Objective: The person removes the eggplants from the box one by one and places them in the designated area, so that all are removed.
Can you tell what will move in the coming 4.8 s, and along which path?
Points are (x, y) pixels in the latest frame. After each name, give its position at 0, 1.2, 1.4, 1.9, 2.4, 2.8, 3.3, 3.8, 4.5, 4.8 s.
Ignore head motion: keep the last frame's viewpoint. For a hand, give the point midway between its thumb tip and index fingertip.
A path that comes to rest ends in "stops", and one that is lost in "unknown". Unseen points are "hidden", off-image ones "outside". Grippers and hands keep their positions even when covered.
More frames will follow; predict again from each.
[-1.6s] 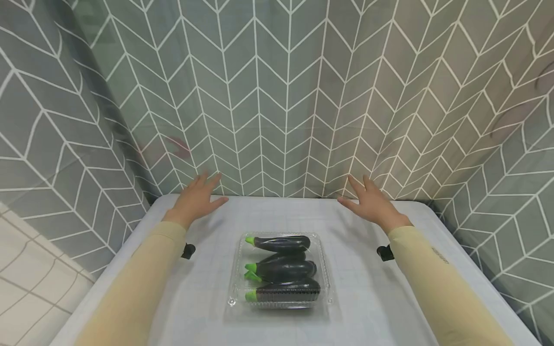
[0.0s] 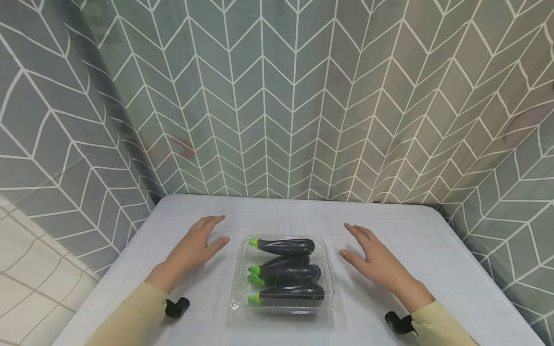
left hand: (223, 229) (228, 263) (227, 267) (231, 281) (236, 290) (234, 290) (233, 291) (233, 292) (233, 297) (236, 303)
right hand: (343, 239) (336, 274) (334, 281) (329, 291) (327, 298) stops

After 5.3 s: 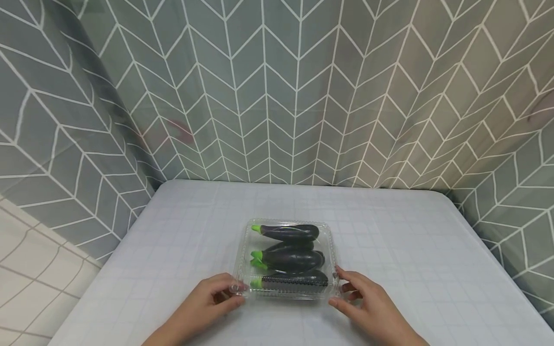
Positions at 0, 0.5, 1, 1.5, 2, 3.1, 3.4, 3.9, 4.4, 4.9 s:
left hand: (242, 300) (246, 298) (245, 298) (244, 298) (244, 298) (244, 297) (244, 297) (230, 286) (226, 272) (226, 260)
right hand: (329, 287) (330, 287) (335, 304) (335, 302) (336, 298) (332, 294) (335, 294) (336, 292) (337, 282) (338, 269)

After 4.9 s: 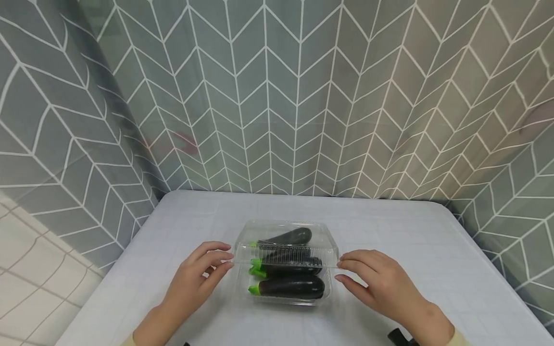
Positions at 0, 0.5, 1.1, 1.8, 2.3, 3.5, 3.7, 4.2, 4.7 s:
clear plastic clamshell box: (286, 262) (285, 258) (287, 249) (285, 248) (285, 254) stops
left hand: (229, 266) (232, 227) (238, 184) (246, 204) (247, 210) (248, 213) (246, 213) (236, 222) (227, 251)
right hand: (338, 274) (339, 229) (332, 188) (318, 209) (317, 218) (319, 222) (319, 222) unknown

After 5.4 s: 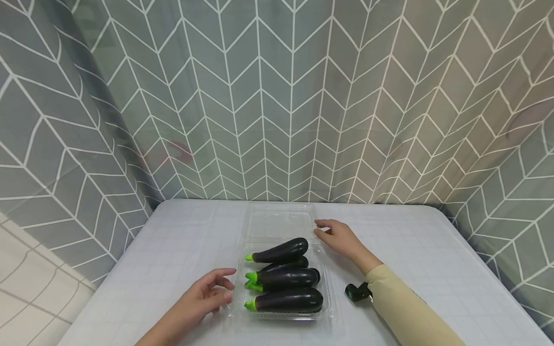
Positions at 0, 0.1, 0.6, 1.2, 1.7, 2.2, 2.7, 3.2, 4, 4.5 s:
purple eggplant with green stem: (280, 253) (280, 253) (280, 253) (280, 253) (280, 253) (280, 255) (280, 252) (297, 238) (347, 227) (367, 228)
right hand: (314, 228) (314, 228) (316, 226) (299, 227) (282, 245) (281, 259) (283, 255) (303, 241) (350, 233) (371, 231)

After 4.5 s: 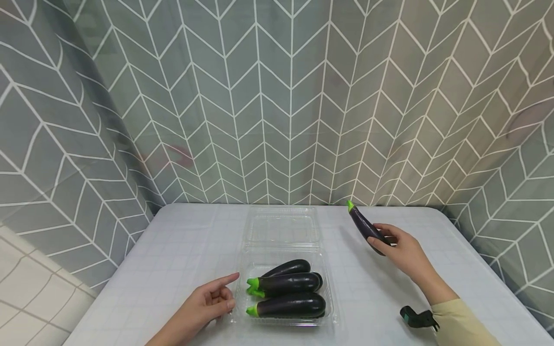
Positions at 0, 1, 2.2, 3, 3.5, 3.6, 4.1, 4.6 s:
purple eggplant with green stem: (368, 231) (405, 233) (431, 241) stops
right hand: (372, 233) (409, 235) (438, 240) stops

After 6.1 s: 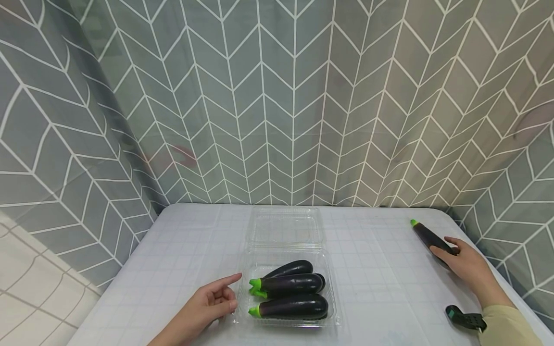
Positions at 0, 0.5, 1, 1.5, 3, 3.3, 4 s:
right hand: (445, 243) (448, 235) (417, 220) (385, 223) (304, 265) (297, 275) (289, 283)

